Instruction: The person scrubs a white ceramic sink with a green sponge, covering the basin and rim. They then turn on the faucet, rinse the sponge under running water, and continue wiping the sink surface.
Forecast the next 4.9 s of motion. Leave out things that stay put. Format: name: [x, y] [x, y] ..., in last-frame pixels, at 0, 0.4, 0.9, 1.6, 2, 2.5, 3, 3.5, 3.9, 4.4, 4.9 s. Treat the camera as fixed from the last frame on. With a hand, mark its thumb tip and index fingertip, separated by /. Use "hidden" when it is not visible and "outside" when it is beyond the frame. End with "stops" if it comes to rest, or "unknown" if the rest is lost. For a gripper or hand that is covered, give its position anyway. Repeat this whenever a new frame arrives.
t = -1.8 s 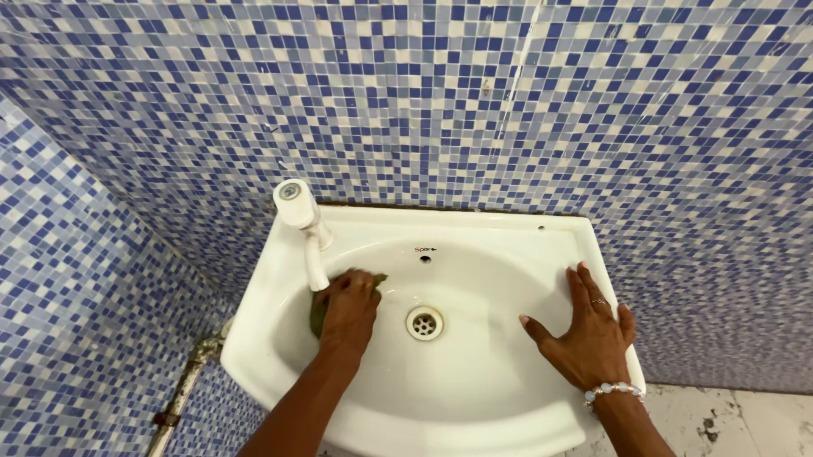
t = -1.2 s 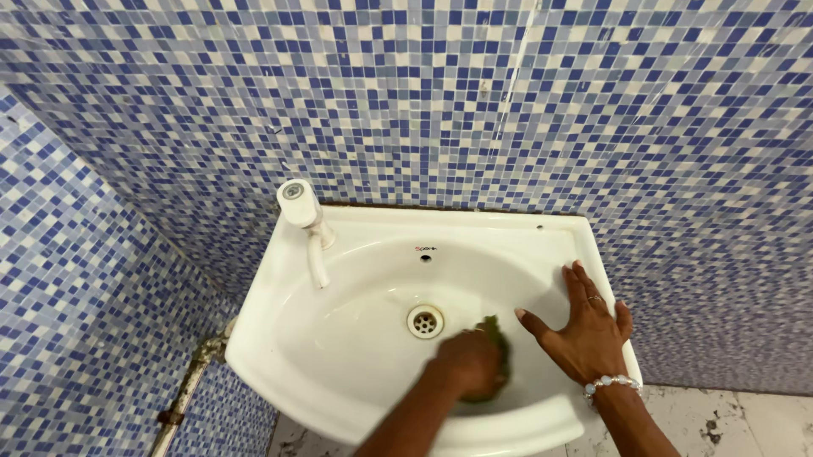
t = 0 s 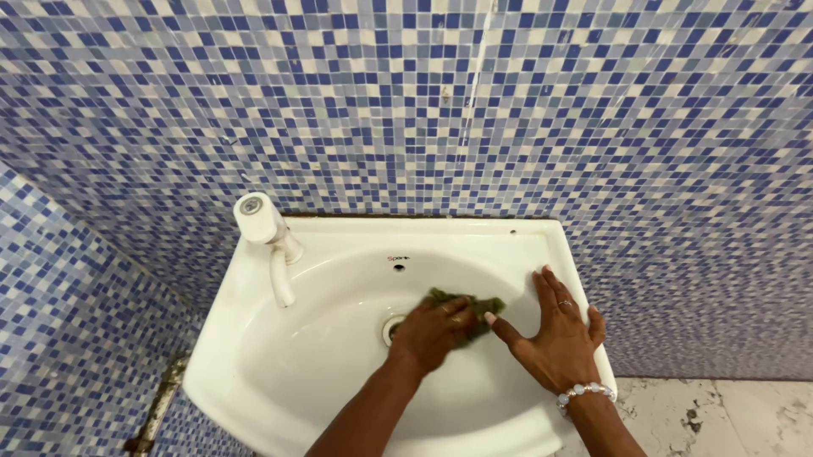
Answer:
green scrubbing sponge cloth: [464, 314] [319, 318] [469, 406] [428, 417] [339, 415] [396, 421] [350, 421] [266, 372] [385, 403] [408, 406] [429, 409]
left hand: [443, 336]/[479, 323] [350, 332]/[358, 309] [489, 399]/[479, 393] [443, 422]/[425, 420] [348, 432]/[348, 414] [399, 447]/[405, 428] [351, 425]/[356, 425] [340, 394]/[324, 400] [389, 413]/[384, 405] [443, 416]/[434, 410] [432, 404]/[420, 397]
right hand: [490, 326]/[540, 278] [492, 327]/[543, 277] [495, 322]/[543, 277] [441, 367]/[464, 326] [417, 383]/[444, 347] [414, 371]/[444, 350] [406, 376]/[445, 358] [409, 377]/[453, 341] [419, 372]/[453, 337] [424, 370]/[447, 342] [419, 372]/[443, 342]

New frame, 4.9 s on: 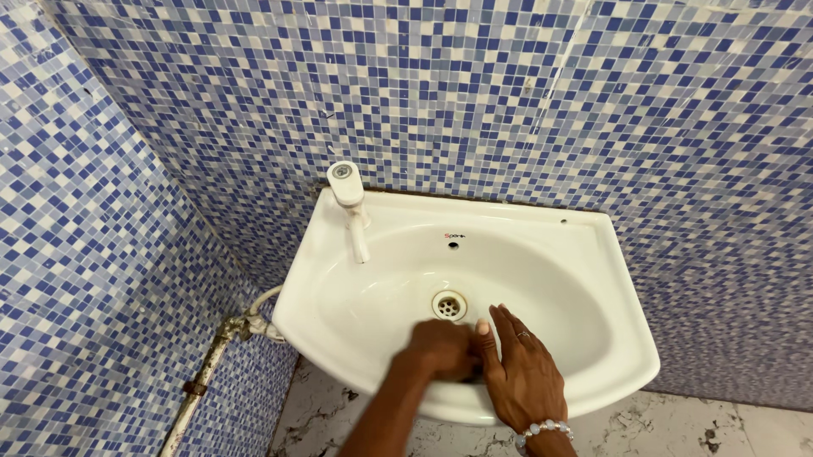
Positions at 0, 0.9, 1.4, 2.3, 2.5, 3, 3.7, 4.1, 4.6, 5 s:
green scrubbing sponge cloth: [473, 372] [482, 355] [492, 337] [538, 300] [520, 280] [352, 303] [419, 369] [505, 384] [334, 299] [492, 393]
left hand: [477, 366]/[464, 361] [484, 370]/[492, 363] [502, 376]/[488, 363] [551, 348]/[563, 318] [526, 319]/[544, 297] [391, 320]/[387, 305] [424, 386]/[429, 361] [498, 407]/[503, 383] [326, 314]/[340, 299] [489, 417]/[506, 387]
right hand: [482, 323]/[497, 308] [520, 316]/[545, 295] [512, 321]/[548, 281] [525, 313]/[561, 277] [522, 313]/[562, 277] [512, 315]/[552, 284] [523, 309]/[553, 291] stops

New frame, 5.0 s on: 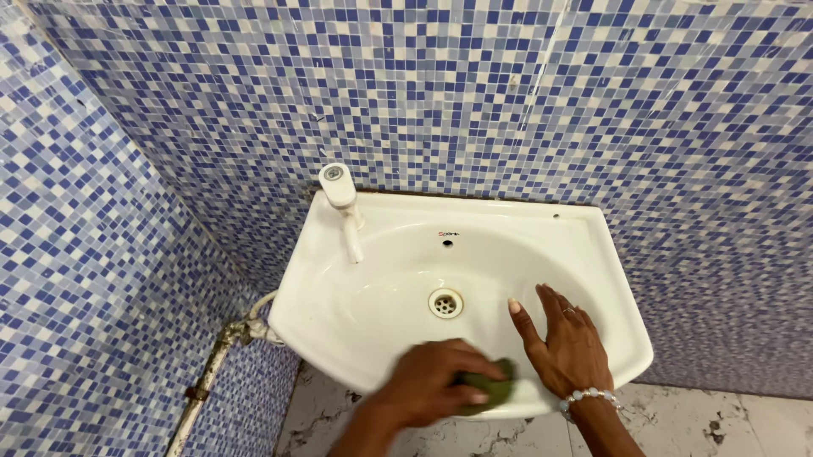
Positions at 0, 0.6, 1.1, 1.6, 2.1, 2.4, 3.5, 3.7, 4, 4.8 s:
green scrubbing sponge cloth: [486, 385] [390, 359] [385, 348] [508, 367] [423, 356] [546, 387] [410, 216] [489, 219] [484, 218] [381, 221]
left hand: [484, 408]/[500, 378] [383, 380]/[404, 358] [392, 352]/[377, 349] [504, 373]/[507, 364] [419, 358]/[418, 358] [542, 408]/[560, 386] [413, 245]/[419, 208] [477, 256]/[499, 218] [481, 249]/[499, 218] [386, 254]/[386, 226]
right hand: [513, 304]/[544, 289] [511, 303]/[542, 290] [512, 305]/[542, 294] [508, 308]/[539, 296] [509, 303]/[538, 294] [579, 289]/[592, 267] [527, 309]/[570, 262] [521, 317]/[568, 261] [522, 320]/[568, 261] [527, 323]/[570, 264]

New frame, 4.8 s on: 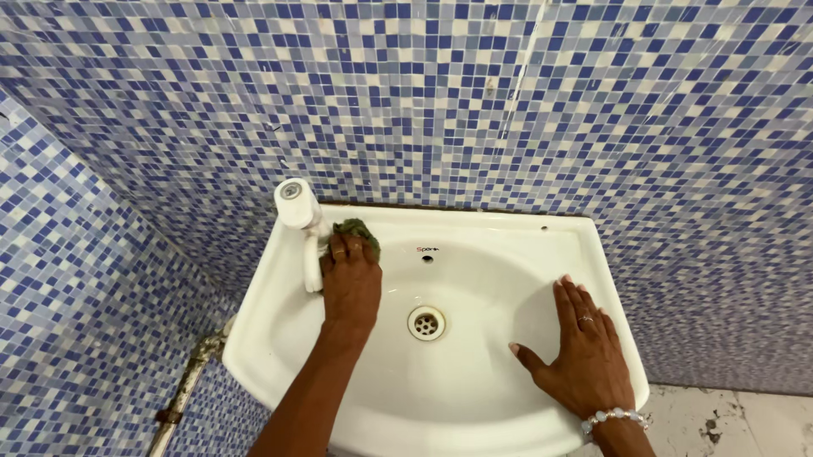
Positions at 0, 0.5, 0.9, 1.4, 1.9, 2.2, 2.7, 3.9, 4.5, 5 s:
green scrubbing sponge cloth: [353, 239] [283, 244] [327, 197] [333, 202] [343, 184] [348, 174] [387, 302] hidden hidden hidden
white faucet handle: [295, 202] [295, 202] [312, 197] [306, 200] [321, 195] [318, 196] [297, 203] stops
left hand: [360, 275]/[359, 243] [306, 259]/[269, 220] [340, 225]/[330, 179] [342, 225]/[325, 191] [346, 190]/[321, 168] [353, 188]/[333, 177] [398, 293]/[374, 280] [342, 294]/[356, 311] [333, 299]/[343, 297] [334, 295]/[349, 295]
right hand: [513, 348]/[559, 282] [366, 297]/[387, 262] [312, 275]/[314, 278] [324, 279]/[325, 287] [338, 287]/[338, 282] [346, 289]/[342, 288] [397, 295]/[374, 295] [369, 285]/[368, 294] [378, 275]/[360, 287] [382, 278]/[367, 294]

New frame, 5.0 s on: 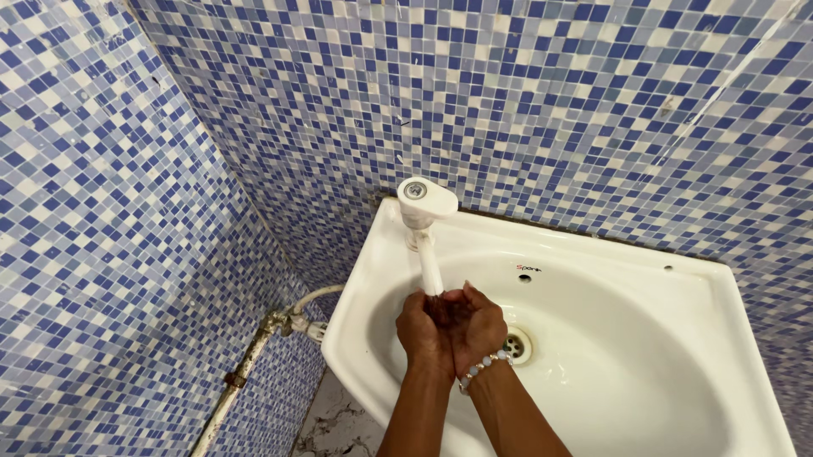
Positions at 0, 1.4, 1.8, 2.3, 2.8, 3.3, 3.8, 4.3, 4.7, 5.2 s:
left hand: [417, 295]/[433, 298] [477, 247]/[493, 244] [412, 304]/[431, 305] [413, 291]/[430, 290] [474, 269]/[485, 278] [477, 186]/[486, 188] [425, 297]/[442, 293] [398, 293]/[417, 296] [397, 292]/[416, 294] [430, 282]/[443, 283]
right hand: [469, 286]/[454, 300] [514, 242]/[497, 236] [467, 293]/[447, 297] [471, 285]/[452, 298] [535, 278]/[517, 281] [503, 189]/[478, 193] [468, 289]/[448, 290] [456, 283]/[443, 295] [460, 290]/[440, 297] [482, 280]/[458, 280]

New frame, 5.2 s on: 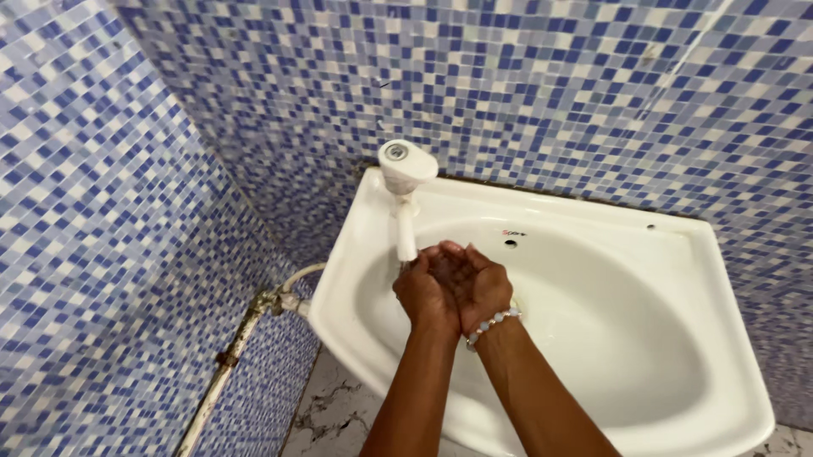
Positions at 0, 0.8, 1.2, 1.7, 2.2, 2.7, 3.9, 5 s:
left hand: [420, 254]/[433, 253] [612, 233]/[618, 233] [403, 279]/[415, 279] [389, 261]/[405, 254] [373, 256]/[388, 261] [350, 304]/[361, 317] [440, 288]/[458, 283] [384, 270]/[402, 270]
right hand: [472, 249]/[447, 250] [639, 240]/[627, 246] [448, 267]/[435, 267] [447, 257]/[429, 263] [438, 262]/[418, 269] [420, 302]/[408, 318] [478, 279]/[471, 283] [442, 263]/[424, 269]

